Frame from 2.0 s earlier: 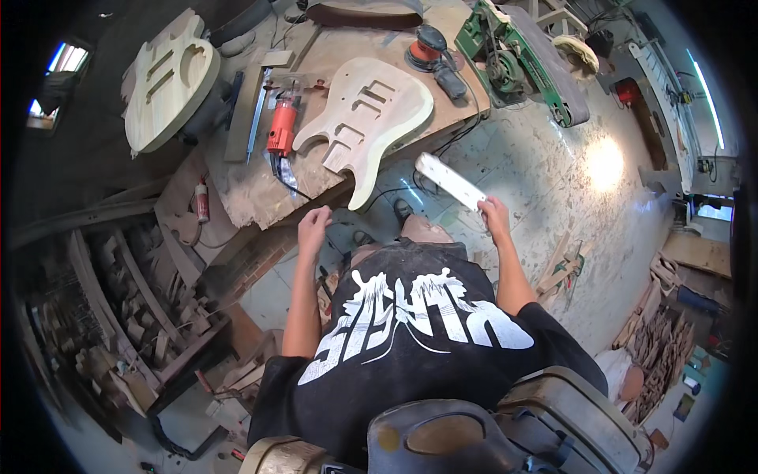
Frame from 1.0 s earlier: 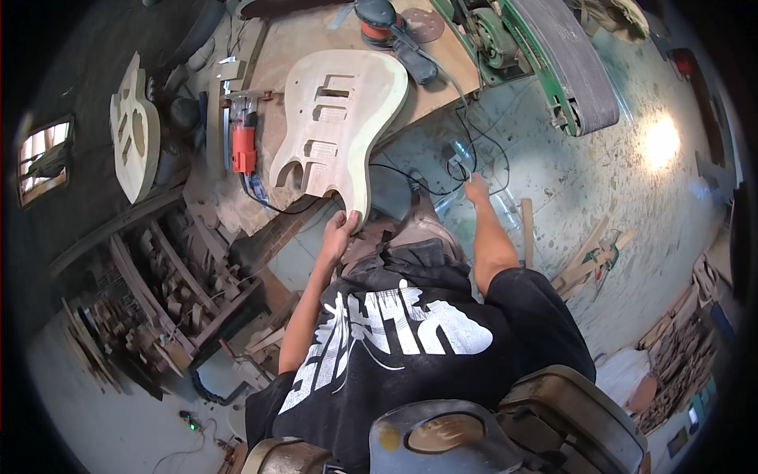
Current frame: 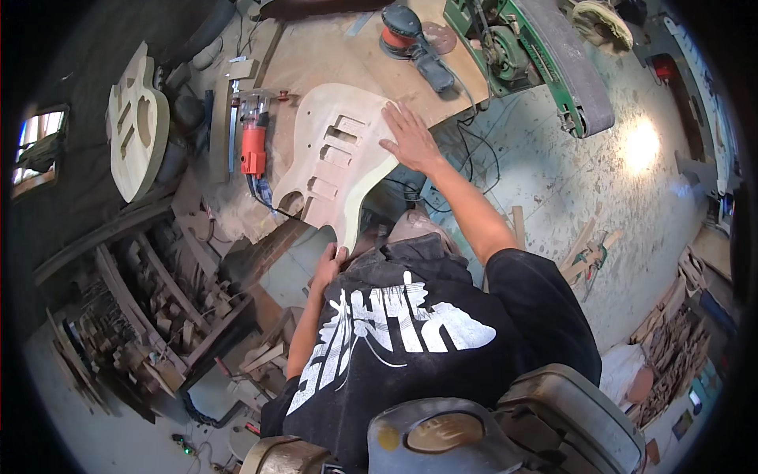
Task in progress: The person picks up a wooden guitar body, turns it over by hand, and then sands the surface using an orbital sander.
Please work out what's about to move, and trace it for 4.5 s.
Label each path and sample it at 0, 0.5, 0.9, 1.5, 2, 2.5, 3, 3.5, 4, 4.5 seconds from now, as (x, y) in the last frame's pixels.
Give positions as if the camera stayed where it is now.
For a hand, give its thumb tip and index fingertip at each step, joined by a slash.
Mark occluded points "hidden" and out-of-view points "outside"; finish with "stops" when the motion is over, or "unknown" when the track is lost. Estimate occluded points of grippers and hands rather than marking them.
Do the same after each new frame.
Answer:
pale wooden guitar body: (338, 154) (344, 157) (343, 157) (344, 152) (342, 160) (335, 157) (355, 129) (366, 118) (373, 114) (378, 131)
left hand: (342, 245)/(341, 250) (353, 245)/(349, 244) (356, 245)/(353, 244) (356, 246)/(353, 245) (357, 244)/(354, 242) (363, 241)/(351, 254) (410, 225)/(423, 209) (326, 201)/(333, 190) (322, 192)/(336, 189) (307, 143)/(341, 143)
right hand: (380, 142)/(386, 109) (347, 116)/(361, 83) (317, 124)/(325, 89) (351, 105)/(361, 77) (312, 139)/(313, 106) (365, 133)/(369, 123) (447, 150)/(400, 153) (448, 129)/(405, 130) (455, 119)/(412, 120) (449, 174)/(421, 166)

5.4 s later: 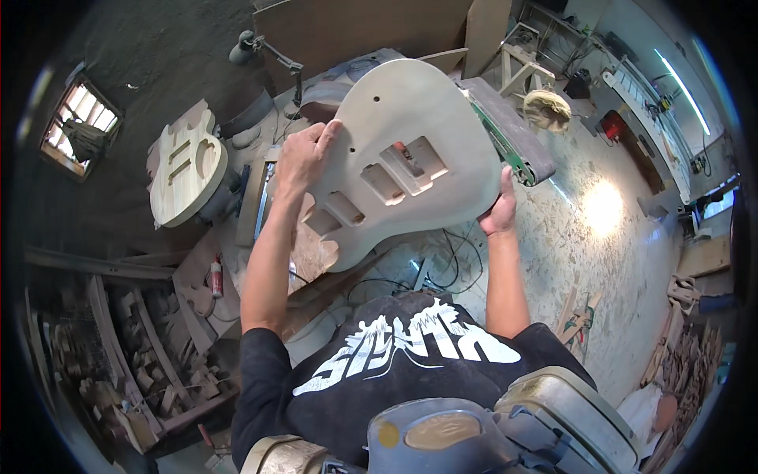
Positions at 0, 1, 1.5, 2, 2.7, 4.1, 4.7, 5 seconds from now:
pale wooden guitar body: (391, 172) (385, 142) (350, 129) (316, 100) (315, 89) (326, 90) (329, 97) (337, 132)
left hand: (336, 123)/(330, 131) (298, 201)/(309, 206) (286, 154)/(311, 148) (221, 126)/(251, 107) (210, 109)/(244, 97) (215, 95)/(263, 92) (231, 111)/(264, 108) (255, 158)/(273, 140)
right hand: (511, 168)/(475, 156) (449, 191)/(445, 167) (478, 147)/(433, 132) (431, 84)/(398, 84) (436, 65)/(406, 71) (449, 57)/(419, 63) (430, 57)/(403, 70) (423, 103)/(402, 112)

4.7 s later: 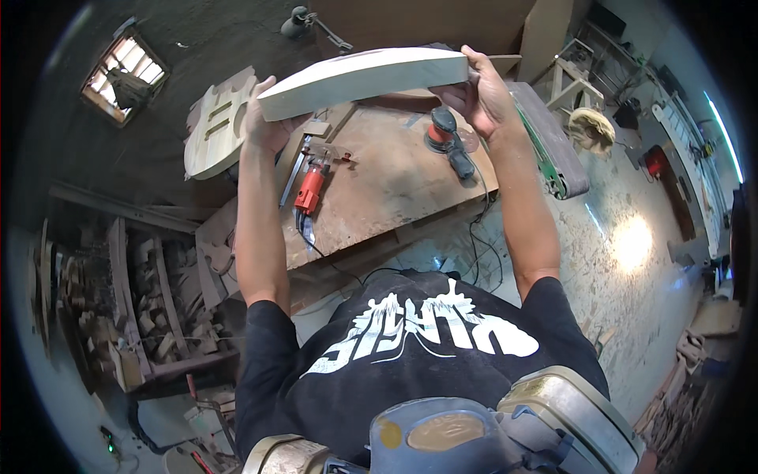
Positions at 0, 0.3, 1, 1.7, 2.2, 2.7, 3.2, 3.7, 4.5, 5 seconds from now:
pale wooden guitar body: (365, 76) (371, 111) (412, 215) (405, 203) (404, 201) (404, 203) stops
orange and black orbital sander: (445, 134) (445, 134) (445, 134) (445, 134) (445, 134) (445, 134) (438, 121) (444, 125) (469, 227) (460, 224)
left hand: (270, 79)/(303, 80) (288, 126)/(309, 112) (368, 242)/(371, 216) (387, 219)/(377, 202) (385, 220)/(369, 200) (387, 195)/(371, 177) (393, 196)/(373, 178) stops
right hand: (466, 47)/(441, 58) (458, 93)/(438, 100) (474, 234)/(460, 226) (453, 223)/(455, 211) (429, 222)/(441, 194) (411, 186)/(423, 161) (433, 127)/(439, 104) (458, 145)/(463, 121) (476, 254)/(468, 225) (468, 253)/(461, 226)

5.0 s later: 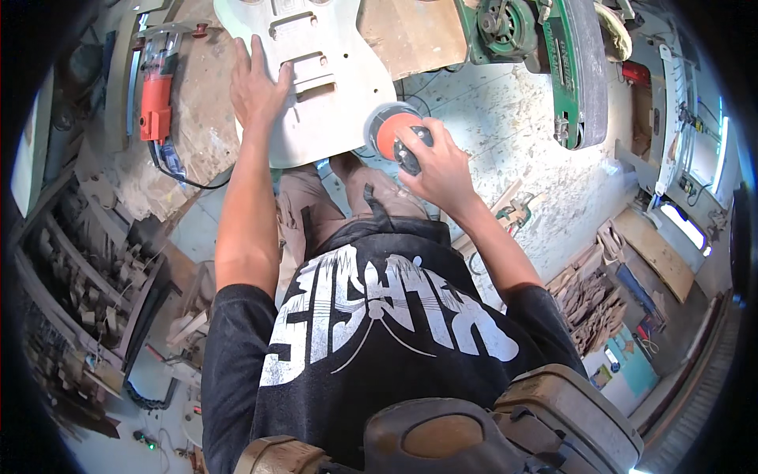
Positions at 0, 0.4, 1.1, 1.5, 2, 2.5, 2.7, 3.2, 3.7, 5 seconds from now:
orange and black orbital sander: (399, 136) (398, 133) (396, 132) (382, 113) (413, 101) (398, 108) (411, 99) (391, 66) (377, 43) outside
right hand: (405, 170)/(399, 134) (401, 167)/(396, 129) (405, 160)/(398, 122) (394, 138)/(387, 96) (419, 116)/(427, 74) (406, 120)/(411, 78) (413, 107)/(424, 67) (398, 74)/(403, 31) (387, 48)/(391, 5) (364, 3)/outside

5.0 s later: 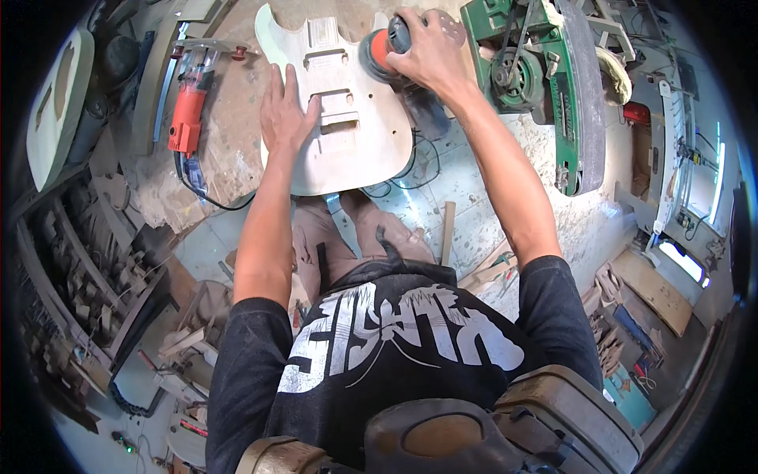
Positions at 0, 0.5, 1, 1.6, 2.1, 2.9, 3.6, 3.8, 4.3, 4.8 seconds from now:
orange and black orbital sander: (390, 50) (400, 41) (416, 27) (407, 32) (424, 130) (402, 155) (378, 82) (383, 80) (399, 194) (389, 199)
right hand: (395, 52)/(402, 12) (409, 40)/(415, 0) (414, 23)/outside (410, 27)/outside (430, 142)/(431, 103) (407, 177)/(408, 138) (386, 85)/(386, 44) (390, 83)/(390, 36) (401, 222)/(394, 193) (388, 226)/(390, 195)

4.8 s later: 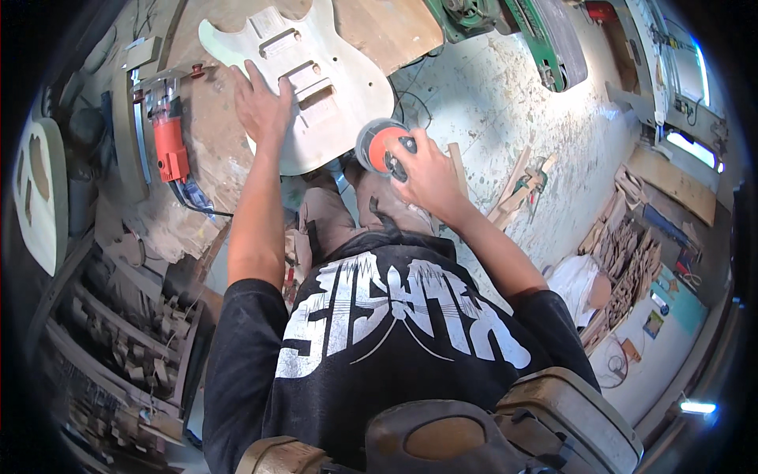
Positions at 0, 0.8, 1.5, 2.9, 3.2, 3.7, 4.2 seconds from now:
orange and black orbital sander: (387, 148) (379, 134) (408, 126) (410, 89) (381, 95) (397, 74) (398, 71)
right hand: (396, 175)/(387, 144) (387, 161)/(385, 126) (411, 142)/(415, 107) (416, 100)/(421, 66) (394, 107)/(390, 69) (402, 82)/(406, 43) (405, 78)/(412, 38)

